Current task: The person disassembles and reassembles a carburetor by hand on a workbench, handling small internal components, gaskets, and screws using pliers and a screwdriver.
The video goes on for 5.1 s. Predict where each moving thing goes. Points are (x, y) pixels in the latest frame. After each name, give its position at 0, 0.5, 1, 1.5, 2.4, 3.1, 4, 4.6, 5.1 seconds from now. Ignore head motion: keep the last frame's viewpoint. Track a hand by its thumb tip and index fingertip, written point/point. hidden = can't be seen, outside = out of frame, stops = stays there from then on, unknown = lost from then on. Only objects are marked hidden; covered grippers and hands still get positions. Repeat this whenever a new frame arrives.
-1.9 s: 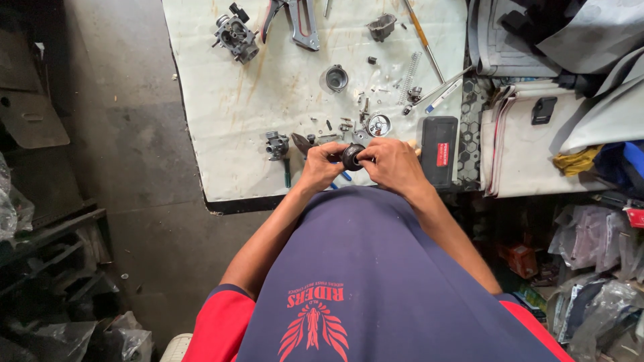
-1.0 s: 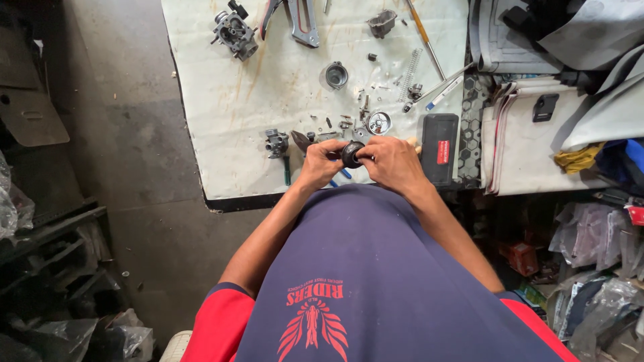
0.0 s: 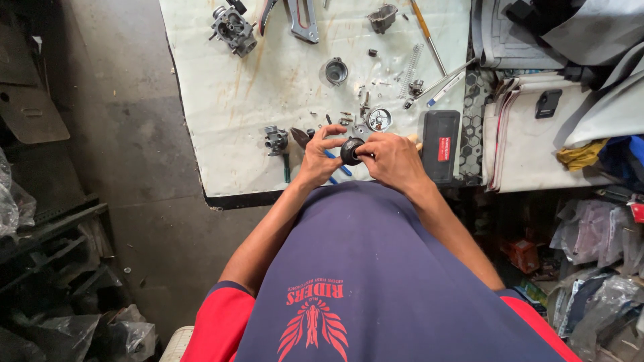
black carburetor diaphragm slide: (351, 151) (351, 152) (352, 142) (350, 96) (378, 107) (361, 147) (333, 129) (312, 91) (320, 95)
left hand: (350, 159)/(352, 141) (350, 158)/(352, 141) (353, 151)/(354, 135) (350, 112)/(355, 103) (364, 115)/(372, 108) (352, 150)/(348, 135) (330, 139)/(324, 122) (311, 108)/(307, 95) (308, 115)/(296, 96)
right hand: (365, 156)/(358, 152) (366, 157)/(358, 151) (376, 142)/(375, 133) (374, 127)/(365, 125) (381, 122)/(373, 132) (390, 149)/(390, 145) (380, 134)/(376, 130) (373, 129)/(372, 126) (388, 99)/(383, 98)

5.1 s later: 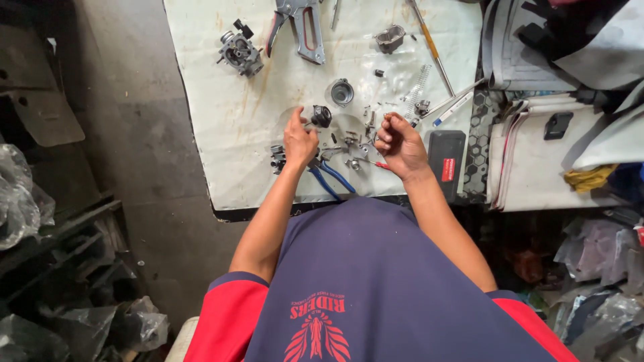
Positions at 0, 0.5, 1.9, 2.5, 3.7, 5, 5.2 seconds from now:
green-handled metal driver tool: hidden hidden outside outside (406, 97) (411, 127) (414, 118)
small orange needle retainer: (388, 117) (390, 135) (374, 14) outside (377, 96) (388, 126) (391, 117)
left hand: (314, 129)/(302, 108) (370, 151)/(368, 135) (371, 25)/(369, 24) outside (370, 107)/(371, 90) (386, 134)/(388, 120) (384, 138)/(383, 94)
right hand: (395, 120)/(390, 119) (399, 139)/(393, 136) outside outside (420, 100)/(428, 88) (432, 127)/(433, 117) (427, 118)/(428, 114)

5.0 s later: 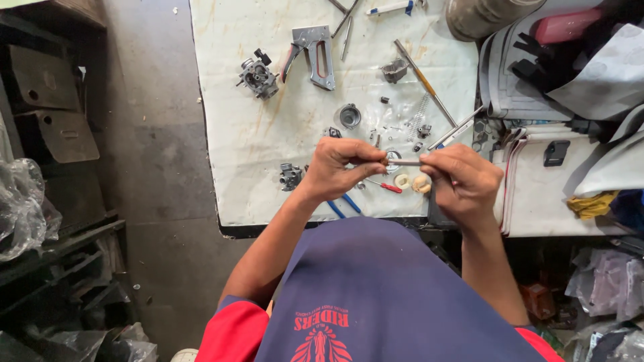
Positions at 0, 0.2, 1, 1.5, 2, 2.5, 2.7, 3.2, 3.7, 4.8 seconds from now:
black carburetor diaphragm slide: (333, 133) (333, 133) (333, 138) (343, 140) (348, 143) stops
green-handled metal driver tool: (406, 162) (409, 154) (395, 148) (382, 156) (363, 154) (359, 148) stops
small orange needle retainer: (385, 161) (388, 152) (374, 143) (362, 145) (350, 144) hidden hidden hidden hidden hidden
left hand: (383, 168)/(385, 155) (381, 172)/(380, 132) (327, 146)/(329, 131) (345, 146)/(342, 131) (350, 148)/(349, 133) (350, 148)/(349, 131) (351, 148)/(349, 130) (352, 148)/(348, 131) (351, 147)/(347, 130) (343, 150)/(345, 134)
right hand: (426, 163)/(426, 154) (422, 155)/(422, 151) (402, 154)/(405, 147) (386, 164)/(397, 159) (366, 162)/(368, 154) (362, 157)/(364, 149) (360, 155)/(364, 147) (357, 152)/(362, 144) (356, 152)/(360, 143) (361, 150)/(365, 144)

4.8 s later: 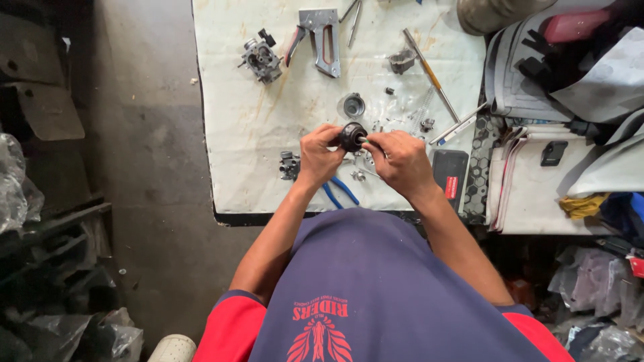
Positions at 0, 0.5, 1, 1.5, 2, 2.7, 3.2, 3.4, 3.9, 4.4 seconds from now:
black carburetor diaphragm slide: (352, 137) (356, 135) (355, 138) (346, 118) (351, 120) (350, 119) (353, 118) (354, 119) (347, 153) (354, 157)
green-handled metal driver tool: (365, 141) (373, 138) (408, 137) hidden hidden hidden hidden hidden (397, 151) (403, 114)
left hand: (346, 142)/(349, 127) (347, 142)/(350, 125) (358, 148)/(355, 129) (340, 127)/(360, 121) (347, 130)/(360, 122) (348, 129)/(362, 119) (349, 128)/(365, 119) (350, 131)/(362, 122) (356, 167)/(353, 152) (362, 172)/(359, 153)
right hand: (366, 144)/(370, 138) (370, 143)/(380, 138) (429, 136)/(429, 135) (369, 147)/(364, 151) (367, 148)/(362, 154) (368, 146)/(362, 151) (370, 146)/(365, 152) (374, 152)/(371, 157) (401, 141)/(403, 132) (402, 120)/(404, 108)

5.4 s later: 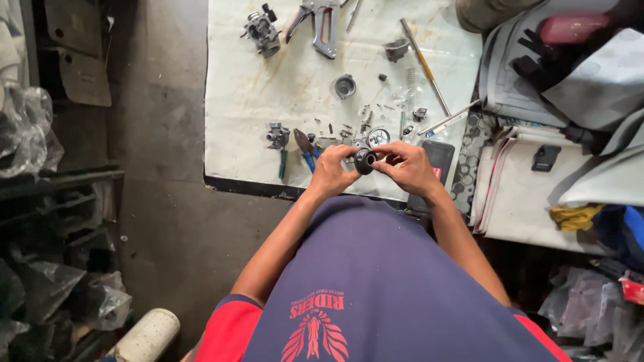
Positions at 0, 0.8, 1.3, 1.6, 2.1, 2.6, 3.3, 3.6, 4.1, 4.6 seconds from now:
black carburetor diaphragm slide: (365, 161) (393, 146) (370, 148) (320, 141) (318, 100) (336, 81) (345, 71) stops
large metal carburetor body: (262, 32) (262, 32) (262, 32) (262, 32) (262, 32) (262, 32) (253, 51) (253, 54) (287, 82) (296, 86)
left hand: (364, 169)/(358, 152) (342, 148)/(344, 141) (345, 156)/(328, 116) (324, 152)/(323, 129) (279, 117)/(282, 124) (256, 95)/(235, 69) (258, 68)/(238, 48) (259, 77)/(234, 51) (289, 107)/(273, 70) (295, 119)/(275, 78)
right hand: (373, 165)/(374, 149) (412, 147)/(394, 137) (395, 149)/(373, 142) (353, 145)/(337, 141) (339, 120)/(337, 113) (347, 97)/(350, 95) (366, 94)/(366, 93) (355, 116)/(359, 115) (347, 113)/(351, 116) (324, 113)/(325, 108)

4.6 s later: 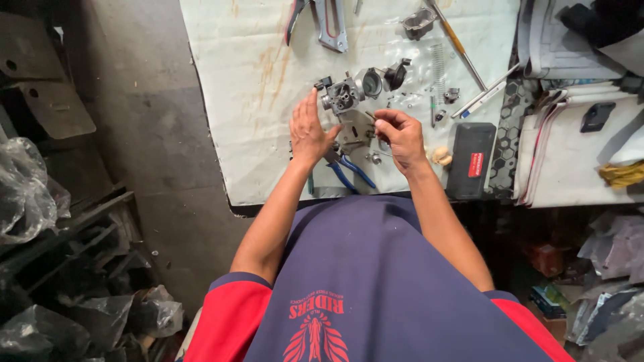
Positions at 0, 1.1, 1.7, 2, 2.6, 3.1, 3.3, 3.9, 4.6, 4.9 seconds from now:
small red-handled screwdriver: (384, 154) (384, 154) (384, 154) (408, 151) (427, 111) (390, 85) (389, 84) (382, 86) (378, 86) (371, 83)
large metal carburetor body: (341, 96) (334, 99) (356, 97) (356, 97) (356, 97) (356, 97) (351, 92) stops
small brass jet: (370, 117) (343, 100) hidden hidden hidden hidden hidden hidden hidden hidden
left hand: (340, 128)/(311, 88) (340, 130)/(316, 93) (341, 138)/(332, 127) (358, 157)/(350, 152) (371, 169)/(361, 164) (359, 131)/(338, 105) (357, 119)/(331, 85) (354, 109)/(339, 83) stops
right hand: (378, 121)/(377, 114) (354, 103)/(352, 93) (409, 148)/(410, 141) (413, 159)/(416, 154) (436, 127)/(438, 120) (397, 95)/(400, 90) (393, 93)/(391, 86) (385, 91)/(386, 86) (381, 92)/(383, 88) (377, 92)/(376, 85)

